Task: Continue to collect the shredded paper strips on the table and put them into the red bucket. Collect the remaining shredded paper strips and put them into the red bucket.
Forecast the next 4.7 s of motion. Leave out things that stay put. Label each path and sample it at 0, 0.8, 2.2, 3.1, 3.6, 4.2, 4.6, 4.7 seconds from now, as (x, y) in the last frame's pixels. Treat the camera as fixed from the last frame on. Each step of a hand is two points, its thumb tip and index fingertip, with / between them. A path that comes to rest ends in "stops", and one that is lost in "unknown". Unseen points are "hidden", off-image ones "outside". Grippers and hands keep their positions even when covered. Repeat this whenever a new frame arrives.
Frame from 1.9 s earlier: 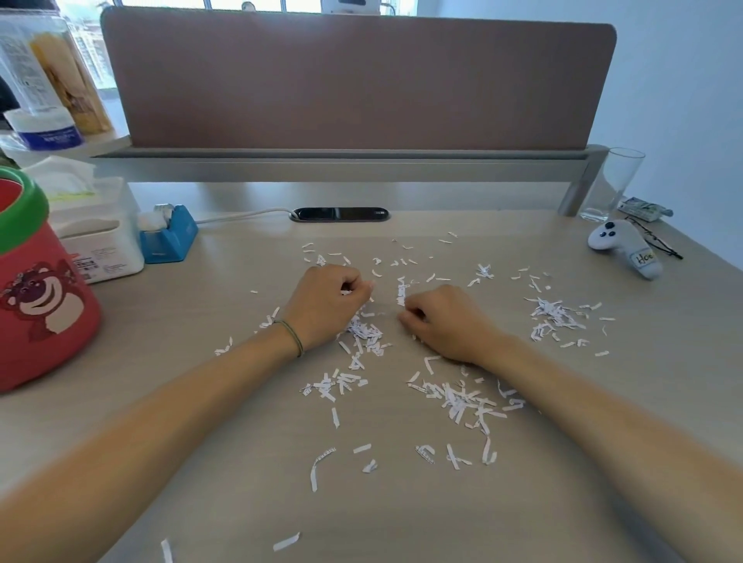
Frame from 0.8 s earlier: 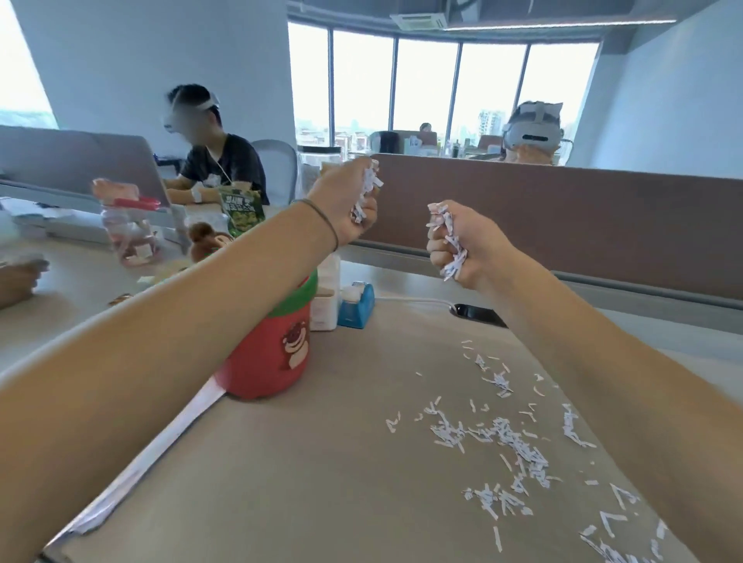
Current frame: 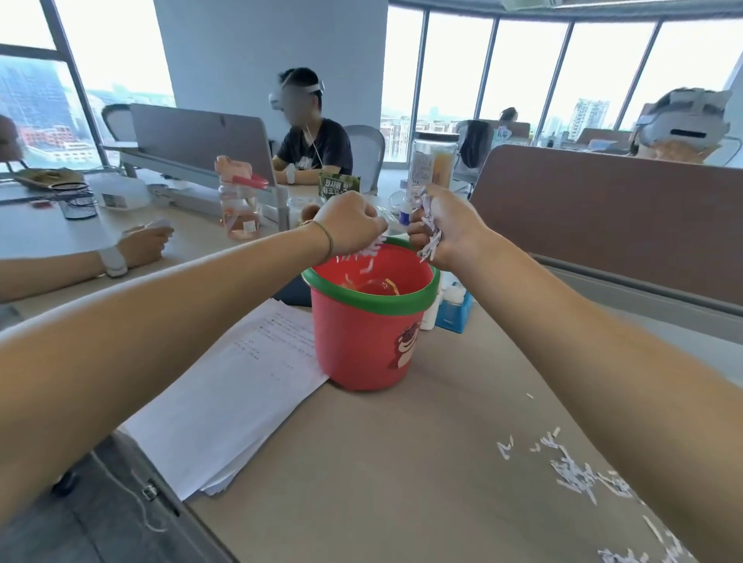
bunch of white shredded paper strips: (430, 229) (388, 247) hidden hidden hidden hidden hidden hidden
bunch of white shredded paper strips: (579, 476) (579, 476) (579, 476) (605, 506) (554, 504) (536, 485) (530, 518) (519, 522)
left hand: (379, 222)/(361, 233) (354, 233)/(358, 244) outside/(529, 511) (690, 490)/(671, 429) (714, 470)/(694, 430) (736, 472)/(712, 433) outside outside
right hand: (412, 196)/(417, 203) (379, 222)/(383, 229) (637, 557)/(590, 535) outside/(742, 475) outside outside/(724, 480) outside outside

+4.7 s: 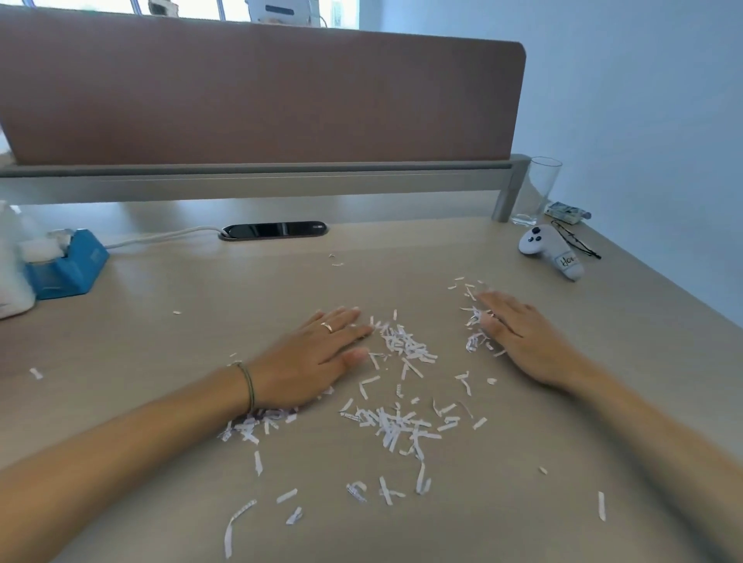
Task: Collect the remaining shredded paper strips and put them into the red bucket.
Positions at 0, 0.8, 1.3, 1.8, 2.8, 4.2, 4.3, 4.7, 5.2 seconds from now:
bunch of white shredded paper strips: (261, 423) (303, 398) (308, 380) (302, 364) (17, 162) outside hidden hidden hidden
bunch of white shredded paper strips: (395, 426) (375, 405) (358, 380) (346, 380) (131, 175) outside outside outside outside
left hand: (362, 349)/(373, 321) (325, 438)/(325, 345) (330, 374)/(299, 380) (325, 352)/(288, 369) (25, 124)/outside outside outside outside outside
right hand: (482, 318)/(472, 294) (378, 446)/(360, 361) (343, 394)/(334, 347) (358, 386)/(385, 391) (122, 136)/(143, 151) outside outside outside outside

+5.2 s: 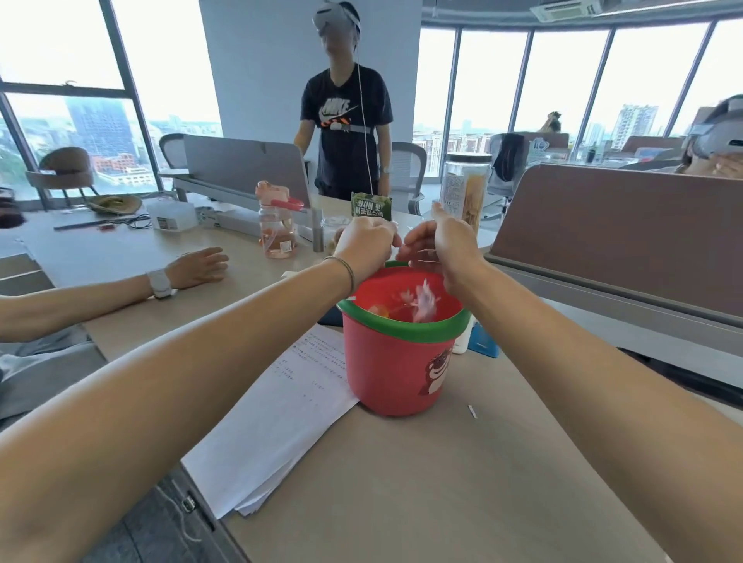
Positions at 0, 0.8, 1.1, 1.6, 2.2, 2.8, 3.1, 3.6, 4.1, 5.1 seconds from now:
bunch of white shredded paper strips: outside outside outside outside (694, 562) outside outside outside outside outside
left hand: (390, 230)/(399, 247) (517, 290)/(522, 298) (499, 438)/(505, 422) (544, 448)/(538, 405) outside outside outside outside outside outside
right hand: (434, 208)/(408, 245) (530, 331)/(511, 331) (591, 414)/(569, 404) (597, 470)/(576, 433) outside outside outside outside unknown

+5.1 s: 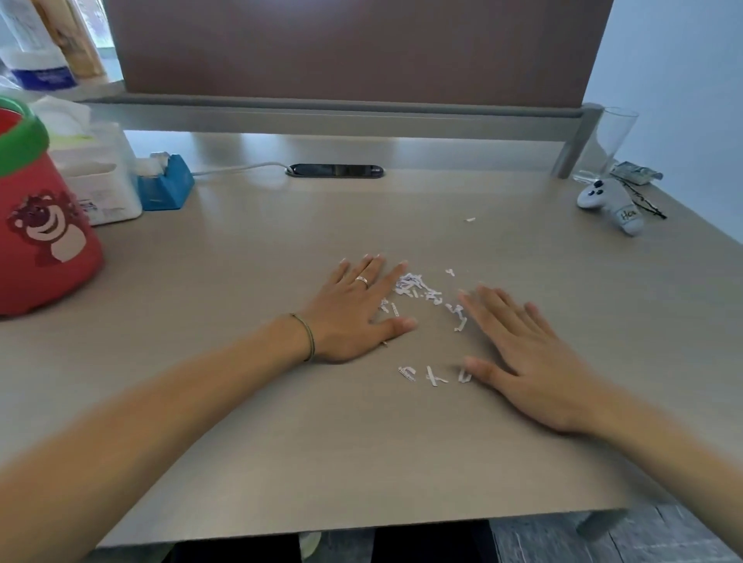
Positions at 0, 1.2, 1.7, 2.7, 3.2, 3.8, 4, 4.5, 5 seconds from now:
bunch of white shredded paper strips: (416, 288) (370, 317) (478, 272) (491, 268) (456, 228) (222, 46) (132, 25) outside outside
bunch of white shredded paper strips: hidden hidden (440, 331) (461, 319) (373, 238) (73, 18) hidden hidden hidden
left hand: (412, 318)/(404, 260) (361, 274)/(362, 255) (441, 329)/(431, 274) (465, 318)/(429, 317) (370, 206)/(359, 243) outside/(64, 23) outside outside outside
right hand: (470, 356)/(463, 290) (369, 313)/(389, 320) (468, 248)/(487, 275) (483, 250)/(505, 269) (445, 232)/(456, 232) (219, 62)/(233, 60) (132, 38)/(139, 35) outside outside

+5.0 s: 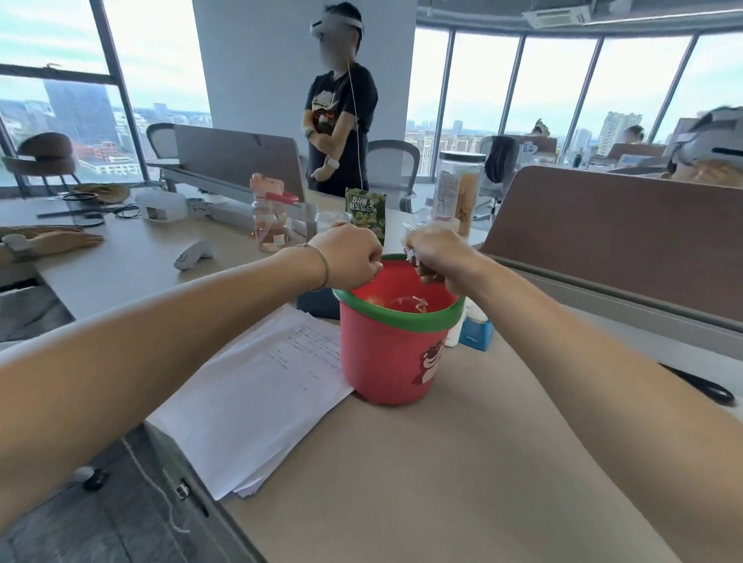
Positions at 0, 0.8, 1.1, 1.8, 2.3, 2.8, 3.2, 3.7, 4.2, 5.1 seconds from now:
left hand: (381, 260)/(370, 275) (394, 262)/(397, 260) (500, 286)/(501, 286) outside outside outside outside outside outside outside
right hand: (409, 246)/(412, 253) (423, 279)/(393, 279) (558, 294)/(526, 302) outside outside outside outside outside outside outside

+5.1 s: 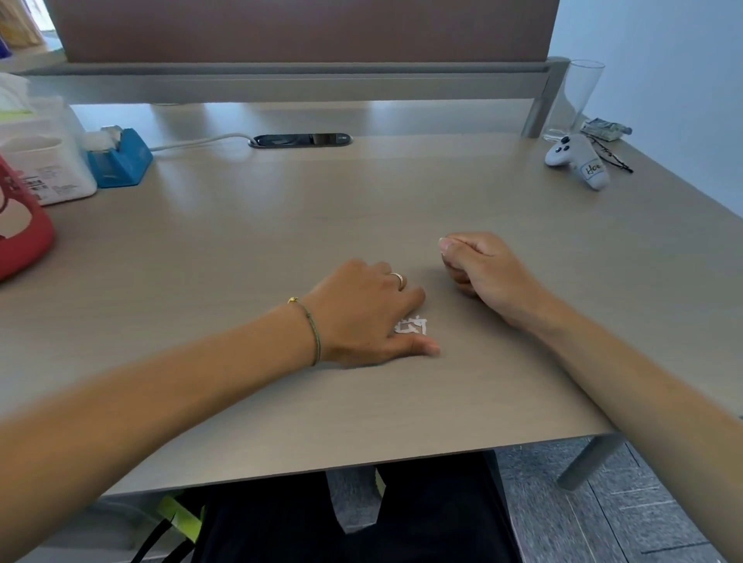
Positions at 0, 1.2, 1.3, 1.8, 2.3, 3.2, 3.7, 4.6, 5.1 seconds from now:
small clump of white paper strips: (411, 326) (241, 107) (159, 65) hidden hidden hidden hidden hidden hidden
left hand: (438, 346)/(401, 309) (250, 95)/(232, 129) (174, 50)/(154, 88) outside outside outside (253, 186)/(269, 193) (378, 288)/(371, 286) (363, 253)/(350, 268)
right hand: (442, 242)/(466, 262) (306, 104)/(323, 113) (247, 64)/(262, 77) outside outside outside (309, 175)/(298, 187) (410, 297)/(407, 283) (411, 292)/(414, 292)

